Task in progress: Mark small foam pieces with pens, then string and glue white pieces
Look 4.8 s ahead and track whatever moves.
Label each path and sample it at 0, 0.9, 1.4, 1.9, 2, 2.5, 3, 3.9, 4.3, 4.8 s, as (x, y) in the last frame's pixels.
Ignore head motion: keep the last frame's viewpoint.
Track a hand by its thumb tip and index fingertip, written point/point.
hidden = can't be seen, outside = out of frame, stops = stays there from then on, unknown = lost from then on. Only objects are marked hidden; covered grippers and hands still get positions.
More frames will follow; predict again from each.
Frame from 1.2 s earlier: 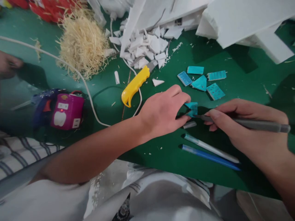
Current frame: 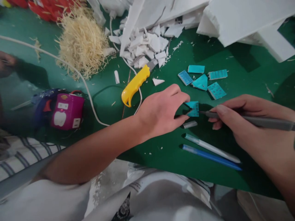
left hand: (183, 115)/(184, 103) (186, 113)/(186, 103) (185, 113)/(186, 103) (183, 115)/(187, 103) (181, 115)/(187, 104) (181, 109)/(187, 101) (184, 103)/(187, 102) (183, 108)/(188, 100) (186, 116)/(186, 103) (185, 115)/(186, 103)
right hand: (212, 105)/(212, 113) (208, 108)/(211, 115) (210, 109)/(212, 116) (211, 108)/(212, 116) (211, 108)/(212, 116) (209, 110)/(210, 115) (206, 111)/(209, 114) (212, 105)/(212, 110) (210, 101)/(212, 106) (207, 104)/(211, 109)

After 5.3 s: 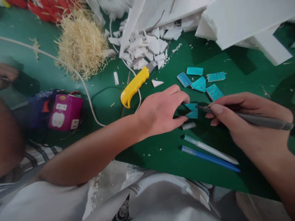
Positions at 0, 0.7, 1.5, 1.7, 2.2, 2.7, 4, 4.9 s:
grey pen: (245, 117) (237, 114) (238, 115) (238, 116) (237, 115) (233, 114) (240, 116) (232, 113)
right hand: (206, 105)/(212, 107) (210, 102)/(210, 106) (211, 102)/(209, 109) (211, 103)/(208, 110) (211, 102)/(208, 106) (208, 104)/(206, 107) (213, 102)/(211, 108) (206, 106)/(206, 108)

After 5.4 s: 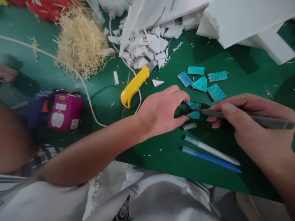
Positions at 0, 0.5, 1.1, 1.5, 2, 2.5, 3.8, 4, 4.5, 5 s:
grey pen: (246, 118) (251, 114) (273, 113) (266, 101) outside outside outside (287, 108) (260, 107) (248, 106)
V-notched teal foam piece: (195, 110) (195, 110) (192, 108) (195, 107) (197, 108) (191, 90) hidden hidden hidden hidden
triangular teal foam piece: (201, 84) (201, 84) (201, 84) (201, 84) (201, 84) (201, 84) (202, 98) (201, 98) (199, 96) (198, 95)
left hand: (184, 115)/(185, 104) (184, 115)/(184, 104) (194, 123)/(175, 109) (188, 106)/(191, 93) (194, 114)/(194, 92) (185, 93)/(195, 71) (192, 106)/(195, 88) (194, 104)/(194, 86) (191, 100)/(190, 92) (189, 99)/(189, 93)
right hand: (216, 104)/(210, 110) (241, 99)/(228, 107) (241, 97)/(232, 101) (246, 97)/(240, 86) (255, 89)/(265, 64) (259, 89)/(273, 65) outside/(287, 80) (264, 96)/(244, 95) (227, 94)/(225, 99) (219, 98)/(215, 100)

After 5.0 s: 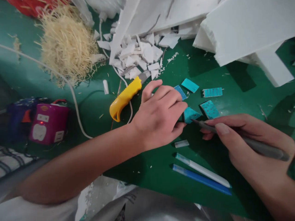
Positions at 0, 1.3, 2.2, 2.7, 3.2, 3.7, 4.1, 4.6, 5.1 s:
grey pen: (240, 139) (236, 137) (237, 138) (237, 137) (237, 137) (236, 137) (237, 137) (245, 133) (283, 132)
left hand: (181, 118)/(182, 111) (181, 116)/(183, 110) (181, 117)/(182, 112) (181, 117)/(183, 111) (181, 117)/(182, 110) (181, 117)/(182, 110) (181, 117)/(181, 110) (181, 117)/(182, 111) (189, 131)/(182, 125)
right hand: (211, 123)/(207, 124) (208, 126)/(204, 125) (207, 126)/(204, 124) (207, 125)/(204, 124) (206, 125)/(204, 124) (207, 125)/(204, 124) (208, 125)/(205, 125) (220, 118)/(215, 119) (259, 114)/(250, 115)

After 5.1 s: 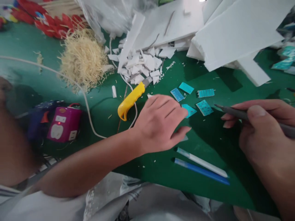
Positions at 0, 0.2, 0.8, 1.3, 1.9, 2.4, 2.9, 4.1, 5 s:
grey pen: (258, 120) (264, 121) (260, 121) (249, 145) (245, 150) (261, 152) (266, 150) (209, 147) (209, 147)
translucent grey pen cap: (184, 139) (184, 139) (186, 134) (187, 131) (195, 140) (202, 137) (207, 143) hidden (188, 140)
left hand: (186, 124)/(180, 120) (187, 139)/(177, 137) (180, 139)/(175, 142) (187, 134)/(181, 132) (198, 143)/(197, 144) (212, 144)/(207, 135) (220, 153)/(216, 147) (199, 139)/(193, 140) (188, 119)/(194, 103)
right hand: (240, 107)/(234, 109) (242, 106)/(237, 109) (238, 109)/(232, 111) (231, 138)/(219, 137) (223, 152)/(216, 144) (241, 156)/(242, 147) (246, 156)/(241, 147) outside/(278, 127) (212, 118)/(206, 100)

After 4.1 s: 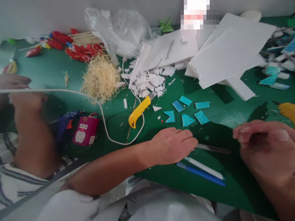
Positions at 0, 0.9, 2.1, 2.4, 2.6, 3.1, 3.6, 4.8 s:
triangular teal foam piece: (187, 120) (187, 120) (175, 110) (184, 122) (198, 133) stops
dotted teal foam quadrilateral: (201, 117) (201, 118) (180, 123) stops
left hand: (194, 144)/(191, 145) (186, 128)/(190, 115) (173, 117)/(174, 101) (181, 126)/(184, 112) (193, 137)/(200, 124) (170, 125)/(172, 106) (167, 129)/(173, 111) (177, 130)/(182, 111)
right hand: (267, 127)/(250, 136) (207, 126)/(201, 112) (183, 132)/(182, 116) (208, 121)/(207, 110) (216, 117)/(213, 107) (199, 135)/(196, 119) (197, 136)/(192, 120) (200, 135)/(194, 120)

